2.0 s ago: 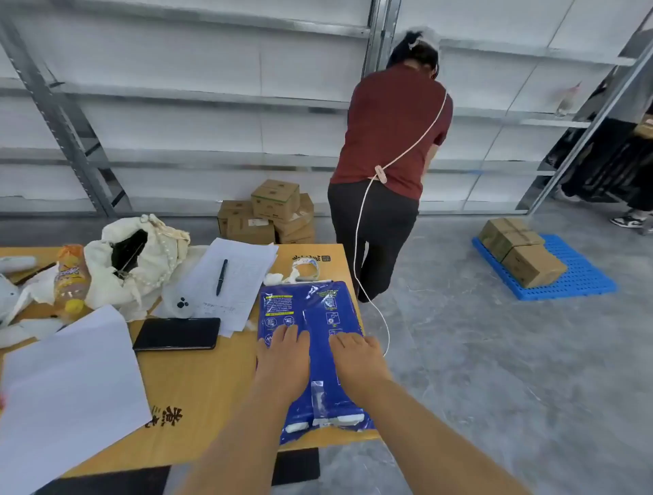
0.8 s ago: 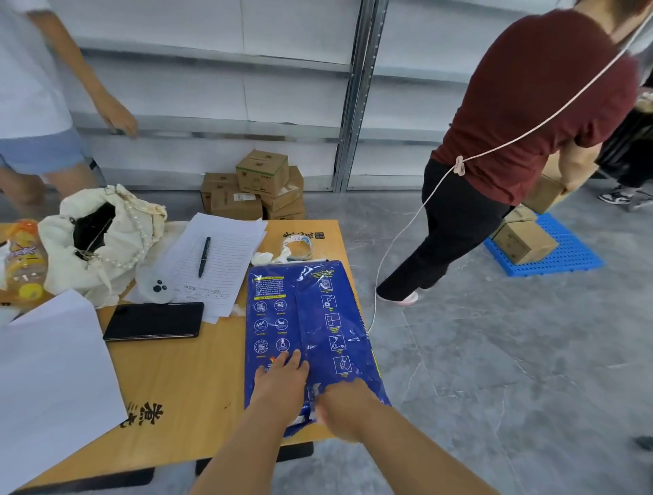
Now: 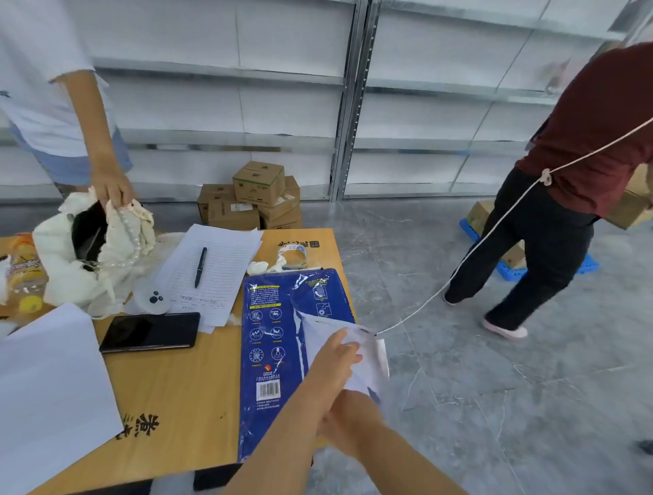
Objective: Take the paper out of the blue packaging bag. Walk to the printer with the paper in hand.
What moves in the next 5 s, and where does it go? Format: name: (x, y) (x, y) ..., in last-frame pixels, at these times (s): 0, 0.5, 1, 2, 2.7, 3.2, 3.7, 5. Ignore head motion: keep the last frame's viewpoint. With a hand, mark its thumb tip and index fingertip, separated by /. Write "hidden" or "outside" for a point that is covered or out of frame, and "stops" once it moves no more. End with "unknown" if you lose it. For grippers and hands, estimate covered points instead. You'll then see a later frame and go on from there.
stack of white paper: (318, 352) (318, 352) (318, 352) (318, 352) (303, 364) (323, 390) outside hidden
left hand: (354, 348)/(353, 334) (324, 410)/(317, 391) (250, 379)/(246, 376) (254, 407)/(251, 366) (244, 383)/(245, 393) (254, 427)/(247, 429) (260, 470)/(258, 455) outside
right hand: (323, 408)/(327, 406) (362, 382)/(354, 364) (369, 392)/(357, 375) (373, 376)/(365, 371) (368, 414)/(360, 403) (374, 419)/(363, 408) (391, 442)/(371, 421) outside

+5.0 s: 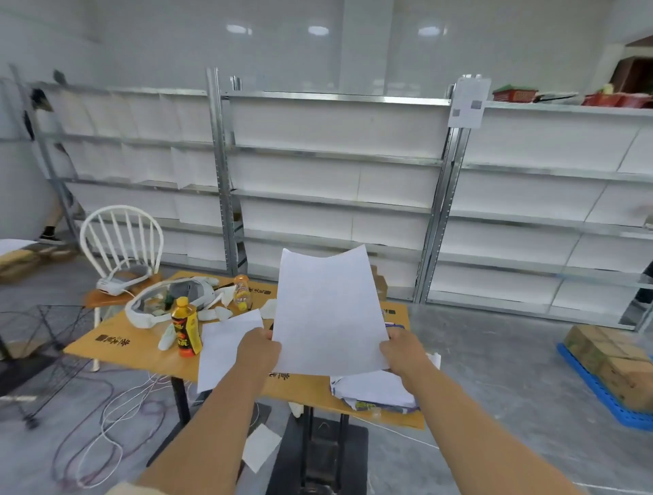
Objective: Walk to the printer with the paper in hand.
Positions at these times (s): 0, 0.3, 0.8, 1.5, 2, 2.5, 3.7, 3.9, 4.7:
stack of white paper: (329, 314) (284, 315) (93, 353) outside outside outside hidden hidden hidden
left hand: (271, 344)/(275, 343) (223, 358)/(234, 352) outside/(25, 434) outside outside unknown
right hand: (388, 350)/(371, 343) (346, 341)/(332, 336) (183, 355)/(167, 353) outside outside outside unknown

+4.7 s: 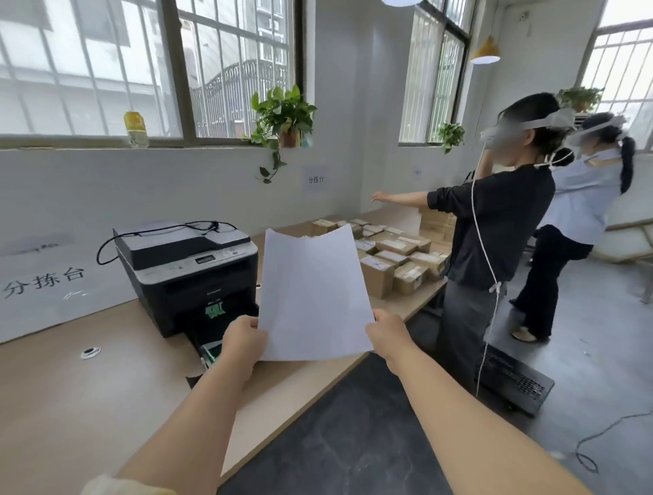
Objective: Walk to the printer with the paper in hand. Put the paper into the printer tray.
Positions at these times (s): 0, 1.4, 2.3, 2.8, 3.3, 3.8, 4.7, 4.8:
stack of white paper: (313, 296) (243, 256) (247, 302) (262, 332) (261, 335) (249, 340) (246, 325) (246, 326)
left hand: (261, 333)/(271, 332) (223, 285)/(225, 280) (237, 322)/(239, 314) (251, 355)/(250, 347) (248, 357)/(249, 350) (249, 374)/(240, 371) (224, 352)/(229, 355) (222, 352)/(227, 355)
right hand: (370, 326)/(355, 328) (285, 267)/(277, 262) (285, 311)/(280, 304) (292, 334)/(286, 330) (290, 341)/(284, 335) (289, 343)/(284, 336) (286, 321)/(274, 323) (286, 321)/(277, 326)

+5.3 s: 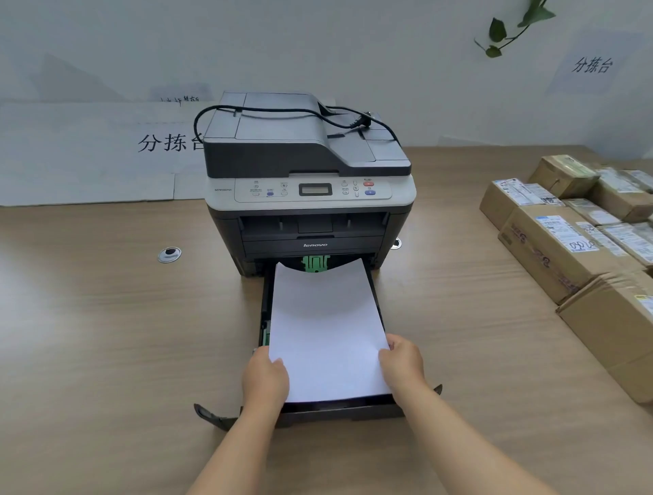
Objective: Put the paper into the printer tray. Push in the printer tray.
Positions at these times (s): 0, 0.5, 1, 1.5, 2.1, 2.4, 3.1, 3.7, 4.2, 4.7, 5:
stack of white paper: (328, 331) (321, 301) (320, 296) (321, 301) (321, 310) stops
black printer paper tray: (322, 349) (322, 349) (322, 349) (322, 349) (322, 349) (322, 349) (322, 349) (323, 344) (324, 341) (319, 317) (319, 302)
left hand: (270, 360)/(277, 352) (272, 347)/(278, 340) (275, 355)/(271, 341) (280, 388)/(275, 352) (262, 368)/(259, 337) (263, 365)/(258, 340) (265, 362)/(266, 342) (307, 407)/(306, 404) (297, 419)/(301, 414) (281, 383)/(291, 378) (282, 359)/(292, 359)
right hand: (390, 360)/(368, 350) (380, 343)/(370, 327) (378, 345)/(370, 330) (370, 379)/(374, 353) (394, 358)/(388, 337) (394, 361)/(383, 352) (390, 357)/(382, 347) (372, 418)/(379, 405) (374, 404)/(380, 405) (364, 364)/(371, 374) (364, 342)/(367, 353)

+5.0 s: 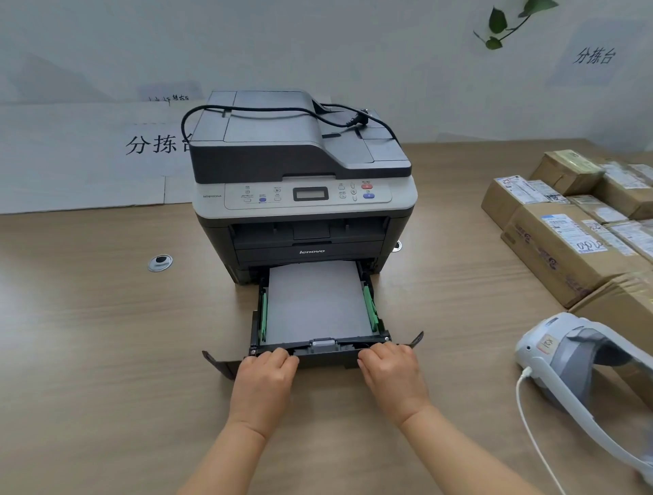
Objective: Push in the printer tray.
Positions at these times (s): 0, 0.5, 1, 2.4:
black printer paper tray: (316, 314) (314, 298) (312, 284) (311, 267)
left hand: (278, 376)/(289, 375) (263, 366)/(277, 351) (268, 329)/(281, 311) (275, 289)/(275, 270)
right hand: (365, 355)/(368, 366) (362, 338)/(363, 339) (356, 320)/(358, 310) (352, 271)/(345, 262)

